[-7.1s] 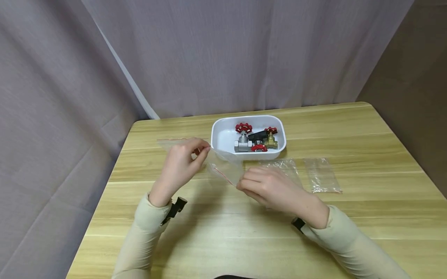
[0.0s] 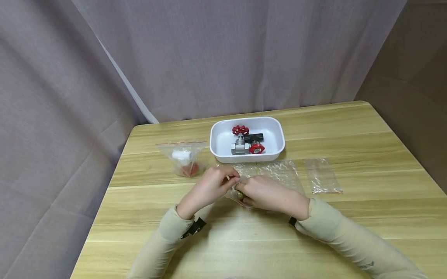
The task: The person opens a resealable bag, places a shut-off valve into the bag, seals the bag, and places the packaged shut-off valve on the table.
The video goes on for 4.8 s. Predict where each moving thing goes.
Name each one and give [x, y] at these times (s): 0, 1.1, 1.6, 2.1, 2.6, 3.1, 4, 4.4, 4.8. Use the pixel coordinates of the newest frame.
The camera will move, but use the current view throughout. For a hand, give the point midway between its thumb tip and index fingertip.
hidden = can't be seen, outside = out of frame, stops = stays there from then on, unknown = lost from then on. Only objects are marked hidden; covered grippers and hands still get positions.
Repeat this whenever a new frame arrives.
brass shut-off valve with red handwheel: [242, 196] [244, 192] [245, 193] [245, 193] [245, 193] [242, 187] [240, 184] [236, 177] [236, 190]
left hand: [247, 180] [245, 190] [240, 191] [240, 192] [238, 192] [240, 192] [234, 181] [226, 170] [221, 164]
right hand: [251, 196] [253, 190] [261, 187] [261, 189] [262, 187] [265, 183] [262, 172] [260, 161] [257, 156]

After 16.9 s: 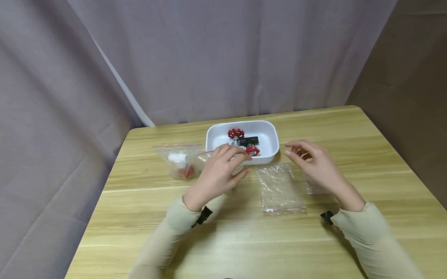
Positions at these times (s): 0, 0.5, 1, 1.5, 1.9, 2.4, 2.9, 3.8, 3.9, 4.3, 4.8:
clear resealable bag: [280, 189] [280, 189] [279, 189] [277, 189] [277, 189] [279, 177] [275, 171] [268, 172] stops
left hand: [257, 165] [272, 186] [278, 208] [276, 213] [274, 210] [276, 181] [273, 170] [270, 166] [270, 167] [270, 168] [265, 163]
right hand: [292, 150] [295, 175] [292, 205] [292, 209] [291, 206] [291, 173] [285, 165] [277, 179] [278, 180] [279, 181] [277, 188]

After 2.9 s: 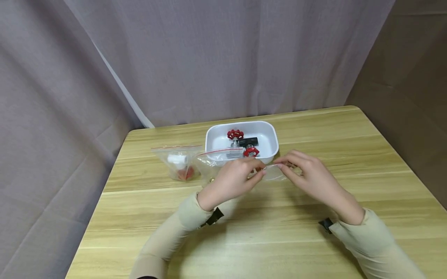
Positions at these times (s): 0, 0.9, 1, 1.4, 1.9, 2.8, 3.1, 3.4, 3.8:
clear resealable bag: [274, 172] [267, 173] [267, 173] [266, 174] [265, 175] [263, 178] [263, 178] [266, 178] [267, 182]
left hand: [272, 171] [269, 167] [270, 167] [269, 169] [264, 164] [261, 165] [261, 167] [262, 169] [263, 171]
right hand: [284, 165] [276, 179] [278, 181] [278, 181] [276, 189] [276, 196] [279, 190] [279, 167] [277, 124]

